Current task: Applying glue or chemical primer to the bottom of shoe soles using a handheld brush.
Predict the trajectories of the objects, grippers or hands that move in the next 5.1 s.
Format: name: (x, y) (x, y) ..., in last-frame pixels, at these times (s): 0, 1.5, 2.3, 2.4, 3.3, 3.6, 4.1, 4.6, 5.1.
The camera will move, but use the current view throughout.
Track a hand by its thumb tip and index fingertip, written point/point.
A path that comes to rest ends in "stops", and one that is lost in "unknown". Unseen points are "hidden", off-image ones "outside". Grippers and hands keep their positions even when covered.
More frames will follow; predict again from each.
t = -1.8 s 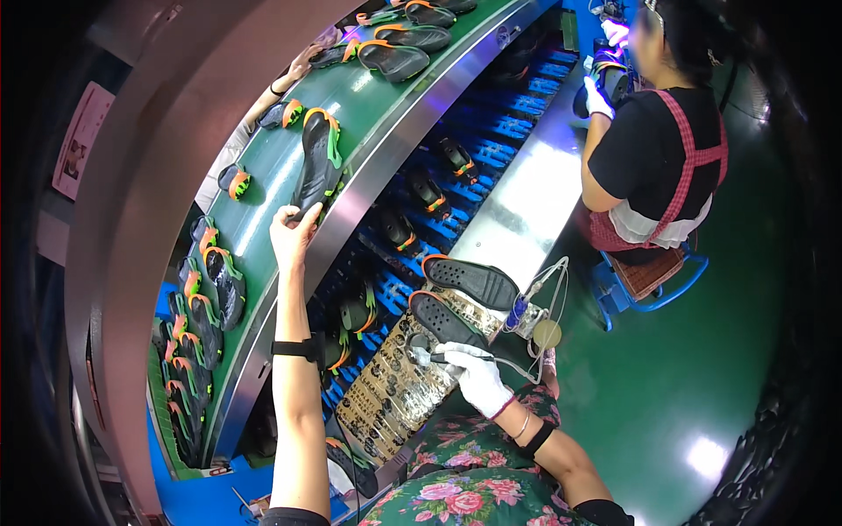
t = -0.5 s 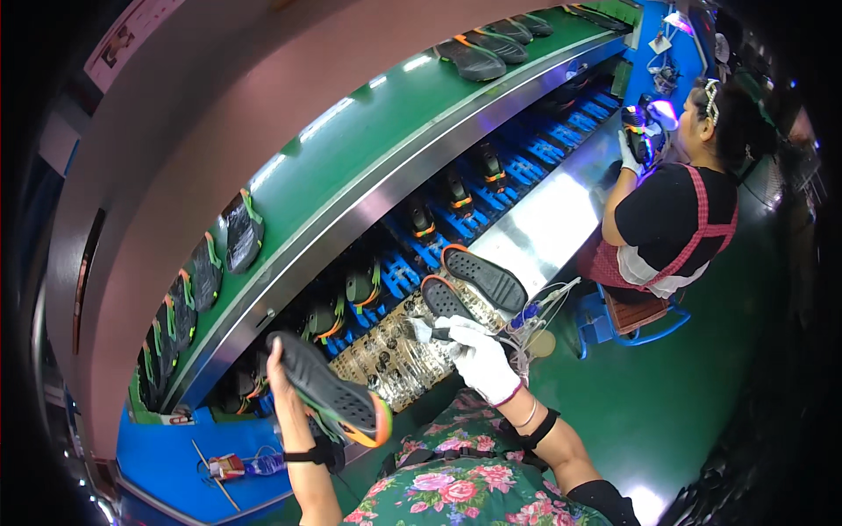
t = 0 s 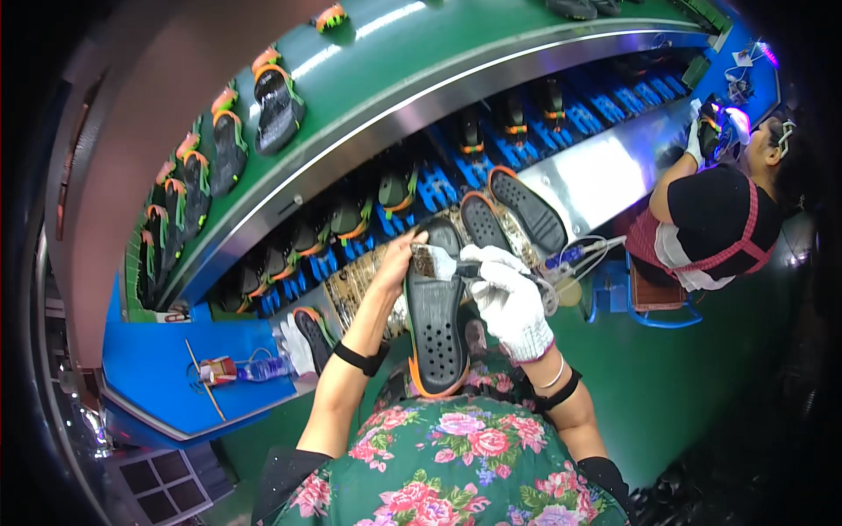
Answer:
black shoe sole with orange and green trim: (435, 309) (442, 302) (445, 292) (445, 293) (444, 300) (444, 288) (453, 273) (471, 269) (476, 270)
glue brush with feed tube: (470, 270) (479, 302) (488, 305) (486, 308) (472, 299) (473, 289) (473, 252) (482, 243) (478, 267)
left hand: (425, 234)/(433, 238) (434, 227)/(438, 227) (436, 224)/(444, 217) (433, 224)/(442, 219) (395, 274)/(467, 285) (401, 271)/(468, 280) (393, 264)/(453, 241) (423, 270)/(479, 259) (428, 269)/(488, 260)
right hand: (490, 273)/(483, 253) (496, 310)/(485, 307) (500, 312)/(487, 305) (501, 314)/(488, 312) (489, 313)/(481, 300) (490, 299)/(480, 281) (484, 270)/(484, 264) (475, 283)/(467, 263) (492, 293)/(485, 278)

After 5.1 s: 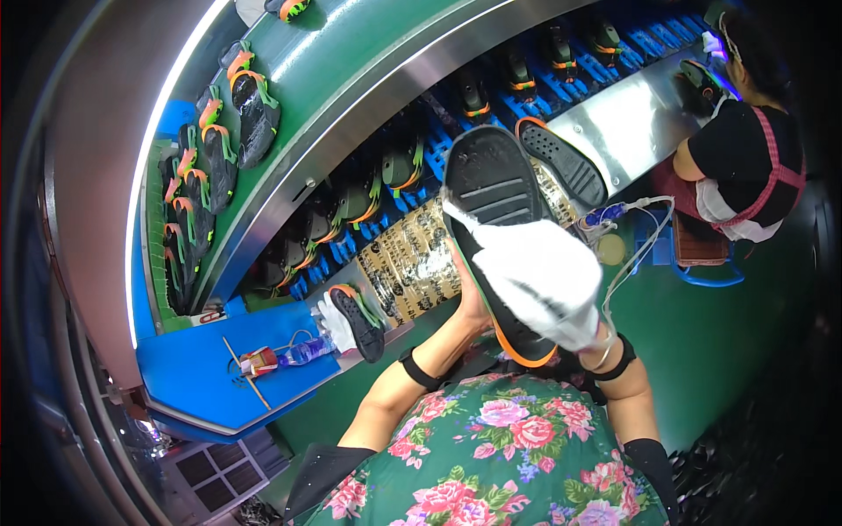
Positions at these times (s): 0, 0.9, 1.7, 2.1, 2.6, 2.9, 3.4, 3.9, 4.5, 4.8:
black shoe sole with orange and green trim: (500, 239) (484, 232) (458, 213) (445, 206) (441, 193) (441, 191) (439, 184) (440, 177) (429, 181) (433, 175)
glue brush with feed tube: (493, 241) (500, 230) (487, 277) (494, 266) (497, 277) (502, 274) (510, 272) (513, 278) (522, 278) (527, 276)
left hand: (445, 245)/(512, 226) (436, 241)/(504, 230) (425, 217)/(499, 211) (387, 220)/(493, 209) (409, 213)/(490, 203) (424, 209)/(490, 196) (404, 206)/(485, 192) (378, 207)/(485, 184) (368, 212)/(478, 178) (366, 208)/(485, 173)
right hand: (514, 269)/(502, 253) (512, 279)/(498, 251) (501, 302)/(483, 288) (512, 300)/(503, 282) (513, 310)/(498, 301) (518, 310)/(504, 300) (525, 303)/(519, 290) (530, 302)/(526, 286) (539, 299)/(534, 280) (541, 305)/(537, 286)

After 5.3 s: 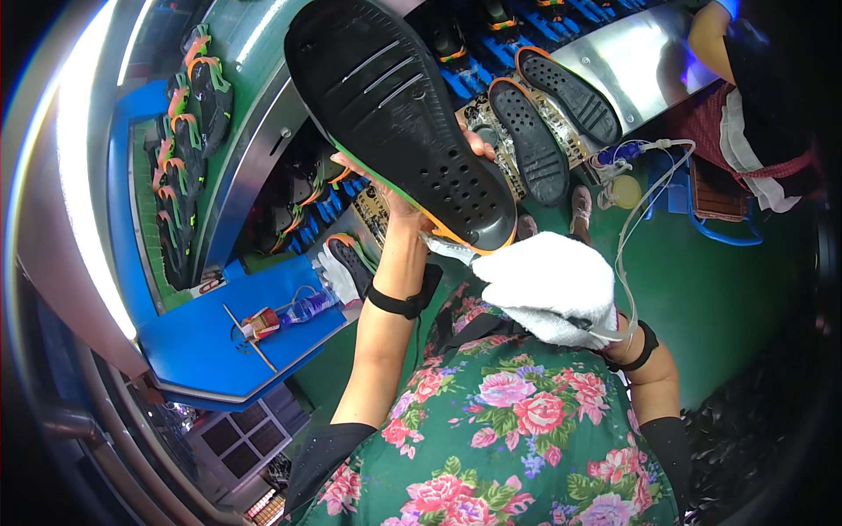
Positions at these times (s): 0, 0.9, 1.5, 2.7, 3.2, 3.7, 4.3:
black shoe sole with orange and green trim: (400, 129) (394, 121) (407, 112) (424, 103) (452, 116) (481, 113) (522, 155)
glue brush with feed tube: (482, 262) (510, 245) (505, 249) (521, 229) (510, 245) (506, 226) (498, 268)
left hand: (320, 171)/(449, 121) (328, 168)/(446, 121) (323, 152)/(466, 107) (346, 128)/(470, 102) (344, 124)/(491, 95) (384, 100)/(503, 95) (477, 100)/(524, 134)
right hand: (504, 298)/(490, 284) (526, 273)/(522, 259) (517, 293)/(503, 283) (534, 261)/(529, 243) (530, 272)/(518, 255) (527, 260)/(515, 247) (528, 288)/(509, 277)

